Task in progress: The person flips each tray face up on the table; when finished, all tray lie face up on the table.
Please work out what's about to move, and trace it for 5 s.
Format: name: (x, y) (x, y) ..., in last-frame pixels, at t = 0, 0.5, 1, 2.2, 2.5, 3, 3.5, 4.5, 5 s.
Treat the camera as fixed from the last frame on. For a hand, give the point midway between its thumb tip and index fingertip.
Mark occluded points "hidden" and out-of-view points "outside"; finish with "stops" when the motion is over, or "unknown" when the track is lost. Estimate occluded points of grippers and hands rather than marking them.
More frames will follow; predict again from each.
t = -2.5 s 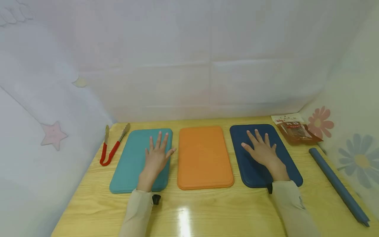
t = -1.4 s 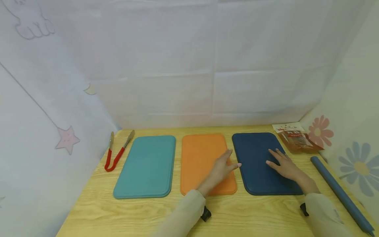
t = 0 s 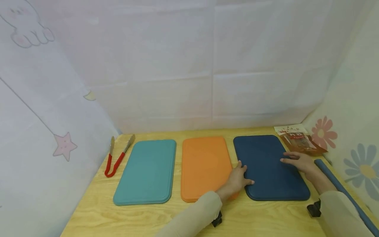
navy blue tray: (269, 167) (272, 163) (272, 159) (265, 156) (260, 156) (254, 153) (247, 149) (243, 154) (242, 157)
left hand: (246, 173) (246, 173) (246, 173) (252, 190) (252, 189) (248, 185) (245, 172) (239, 160) (226, 164)
right hand: (278, 156) (285, 147) (287, 140) (271, 130) (264, 128) (254, 126) (242, 125) (235, 129) (259, 156)

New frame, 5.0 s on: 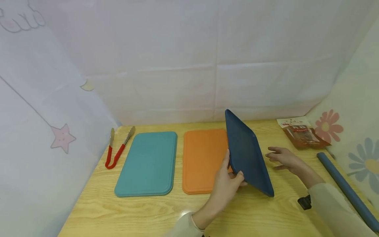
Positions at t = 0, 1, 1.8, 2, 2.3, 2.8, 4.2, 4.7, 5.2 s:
navy blue tray: (248, 153) (262, 164) (276, 166) stops
left hand: (230, 159) (227, 152) (244, 166) (243, 165) (240, 166) (226, 158) (188, 159) stops
right hand: (263, 151) (279, 159) (293, 157) stops

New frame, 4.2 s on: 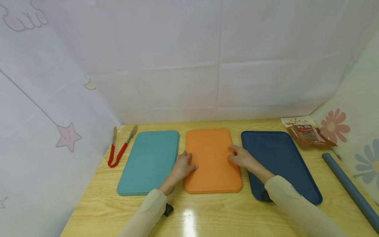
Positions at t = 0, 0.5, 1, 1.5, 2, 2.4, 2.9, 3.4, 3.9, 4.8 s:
orange tray: (211, 161) (211, 161) (212, 158) (212, 158) (215, 155) (215, 155) (213, 151) (210, 145) (206, 150) (199, 158)
left hand: (190, 159) (190, 159) (190, 158) (192, 168) (196, 183) (197, 185) (198, 183) (199, 172) (193, 166) (168, 162)
right hand: (223, 152) (228, 151) (232, 143) (229, 140) (229, 135) (226, 131) (220, 124) (213, 122) (216, 126) (219, 155)

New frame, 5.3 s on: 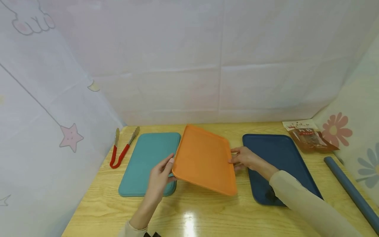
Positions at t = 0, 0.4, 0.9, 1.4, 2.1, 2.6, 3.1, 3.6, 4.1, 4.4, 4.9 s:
orange tray: (205, 161) (209, 165) (213, 167) stops
left hand: (169, 157) (176, 160) (181, 163) (183, 163) (175, 163) (137, 161) (130, 162) stops
right hand: (225, 156) (229, 156) (233, 154) (233, 153) (229, 151) (193, 152) (173, 155) (167, 157) (163, 152) (169, 153) (171, 151)

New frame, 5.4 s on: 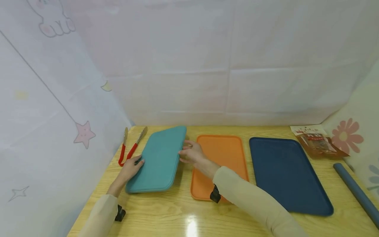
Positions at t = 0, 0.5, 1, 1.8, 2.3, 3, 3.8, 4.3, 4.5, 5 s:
teal tray: (159, 161) (158, 161) (157, 158) (159, 154) (157, 154) (159, 155) (156, 156) (152, 160) (150, 162) (148, 166)
left hand: (138, 158) (137, 167) (135, 180) (138, 187) (135, 186) (136, 176) (129, 175) (117, 173) (112, 172) (107, 174)
right hand: (176, 146) (173, 143) (170, 138) (165, 132) (162, 129) (160, 128) (169, 148) (171, 160) (171, 162) (172, 165)

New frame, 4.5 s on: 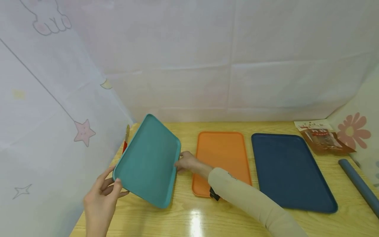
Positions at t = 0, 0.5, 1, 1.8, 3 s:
teal tray: (149, 162) (147, 166) (149, 169) (153, 168) (158, 168)
left hand: (111, 173) (106, 174) (113, 160) (125, 158) (133, 160)
right hand: (172, 159) (173, 163) (176, 160) (179, 155) (182, 152)

